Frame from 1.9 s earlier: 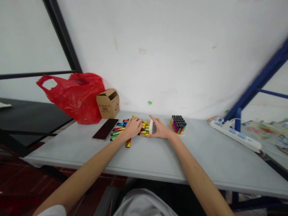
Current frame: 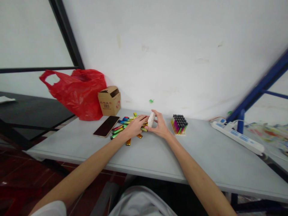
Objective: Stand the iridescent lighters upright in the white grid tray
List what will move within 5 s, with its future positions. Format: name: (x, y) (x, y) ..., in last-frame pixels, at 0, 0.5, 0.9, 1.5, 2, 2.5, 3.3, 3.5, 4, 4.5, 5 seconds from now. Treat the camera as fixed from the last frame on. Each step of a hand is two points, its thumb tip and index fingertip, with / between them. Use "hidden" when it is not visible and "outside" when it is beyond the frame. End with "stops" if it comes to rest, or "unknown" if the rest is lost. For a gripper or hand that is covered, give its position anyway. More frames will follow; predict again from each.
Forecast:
white grid tray: (151, 119) (150, 120) (151, 119) (149, 120) (153, 117) (147, 123) (150, 120) (153, 118) (160, 118) (163, 118) (167, 116)
pile of iridescent lighters: (127, 126) (130, 126) (131, 126) (127, 125) (133, 125) (131, 125) (127, 123) (126, 124) stops
left hand: (141, 127)/(151, 119) (136, 125)/(147, 121) (138, 127)/(146, 121) (140, 126)/(147, 123) (132, 123)/(140, 120) (132, 122)/(136, 117) (144, 124)/(148, 123) (147, 127)/(149, 123) (146, 127)/(148, 123) (147, 127)/(150, 123) (182, 128)/(183, 115)
right hand: (146, 128)/(152, 110) (144, 128)/(150, 112) (146, 127)/(151, 112) (143, 128)/(149, 111) (147, 125)/(154, 110) (141, 135)/(146, 114) (144, 129)/(149, 112) (147, 125)/(153, 110) (154, 121)/(161, 115) (162, 113)/(162, 112) (186, 125)/(184, 122)

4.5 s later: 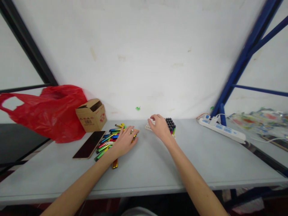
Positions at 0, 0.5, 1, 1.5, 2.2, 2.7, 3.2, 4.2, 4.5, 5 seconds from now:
white grid tray: (172, 135) (169, 136) (165, 142) (156, 139) (144, 138) stops
bunch of black-capped iridescent lighters: (171, 125) (169, 126) (165, 134) (148, 139) (138, 139) (137, 139) (135, 139) (138, 138) stops
left hand: (136, 137)/(139, 132) (171, 132)/(170, 118) (173, 134)/(170, 130) (149, 133)/(150, 132) (135, 134)/(140, 130) (139, 133)/(143, 126) (129, 130)/(130, 133) (142, 136)/(146, 133) (142, 134)/(144, 131) (134, 132)/(139, 130)
right hand: (149, 120)/(149, 119) (176, 127)/(174, 125) (171, 131)/(169, 126) (151, 155)/(150, 126) (140, 153)/(141, 127) (139, 153)/(142, 125) (140, 153)/(142, 126) stops

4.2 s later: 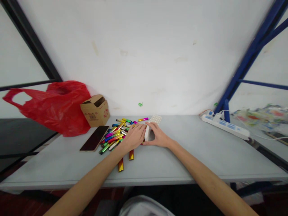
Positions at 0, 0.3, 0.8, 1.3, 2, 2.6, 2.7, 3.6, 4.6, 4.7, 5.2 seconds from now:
white grid tray: (156, 120) (156, 120) (156, 120) (156, 120) (156, 120) (156, 120) (156, 120) (156, 120) (154, 121) (154, 122) (156, 129)
white grid tray: (147, 133) (147, 133) (148, 134) (148, 134) (148, 134) (151, 134) (151, 133) (175, 120) stops
left hand: (145, 131)/(148, 128) (145, 129)/(146, 127) (137, 128)/(141, 126) (143, 130)/(144, 129) (146, 134)/(146, 133) (150, 137)/(150, 134) (149, 137)/(150, 135) (148, 135)/(148, 135) (147, 136)/(148, 134) (147, 136)/(148, 134) (142, 125)/(144, 123)
right hand: (144, 147)/(145, 122) (144, 146)/(145, 123) (145, 147)/(145, 123) (145, 147)/(145, 123) (145, 147)/(145, 123) (148, 146)/(147, 124) (149, 146)/(148, 123) (170, 123)/(179, 114) (156, 130)/(155, 122) (154, 130)/(153, 125) (158, 137)/(158, 126)

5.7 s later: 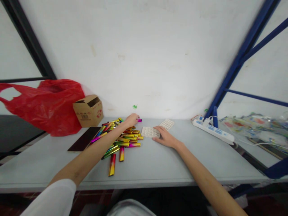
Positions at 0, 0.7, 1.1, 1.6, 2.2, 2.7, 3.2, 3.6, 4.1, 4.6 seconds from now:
magenta and gold lighter: (138, 121) (135, 124) (136, 128) (136, 128) (136, 128) (137, 128) (151, 123) (157, 125) stops
left hand: (141, 120)/(140, 120) (141, 122)/(137, 130) (138, 123)/(136, 131) (137, 123)/(137, 130) (138, 122)/(137, 130) (139, 124)/(138, 130) (154, 122)/(152, 122) (160, 123)/(158, 121) (160, 124)/(159, 123) (141, 125)/(142, 124)
right hand: (154, 139)/(153, 128) (155, 139)/(155, 126) (155, 139)/(155, 126) (156, 140)/(156, 125) (157, 140)/(157, 125) (157, 140)/(157, 125) (157, 140)/(158, 124) (157, 140)/(158, 123) (157, 140)/(160, 122) (157, 140)/(158, 125)

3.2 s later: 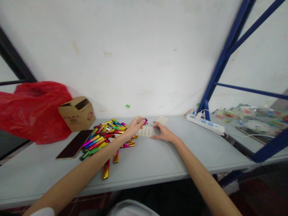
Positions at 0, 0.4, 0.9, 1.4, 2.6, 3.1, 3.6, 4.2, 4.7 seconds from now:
magenta and gold lighter: (144, 122) (151, 123) stops
green and gold lighter: hidden hidden hidden hidden hidden (115, 123) (128, 122) (136, 128) (135, 128)
left hand: (147, 120)/(145, 121) (154, 121)/(151, 120) (153, 122)/(152, 121) (135, 125)/(135, 124) (121, 132)/(121, 129) (120, 125)/(120, 124) (132, 121)/(132, 124) (137, 123)/(137, 131) (136, 122)/(137, 130)

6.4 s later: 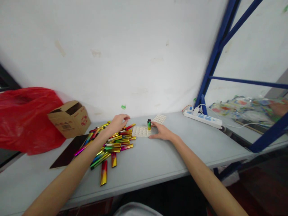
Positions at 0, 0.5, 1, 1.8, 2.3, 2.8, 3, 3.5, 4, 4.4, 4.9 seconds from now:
green and gold lighter: hidden hidden (124, 115) (137, 128) (133, 128) (132, 129) (132, 129) (138, 132) (149, 127) stops
left hand: (129, 121)/(131, 120) (112, 126)/(115, 126) (122, 117)/(122, 119) (138, 129)/(137, 125) (138, 125)/(136, 131) (135, 128)/(131, 134) (137, 126)/(133, 133) (144, 124)/(143, 126) (148, 125)/(151, 124) (149, 127)/(150, 118) (110, 165)/(106, 165)

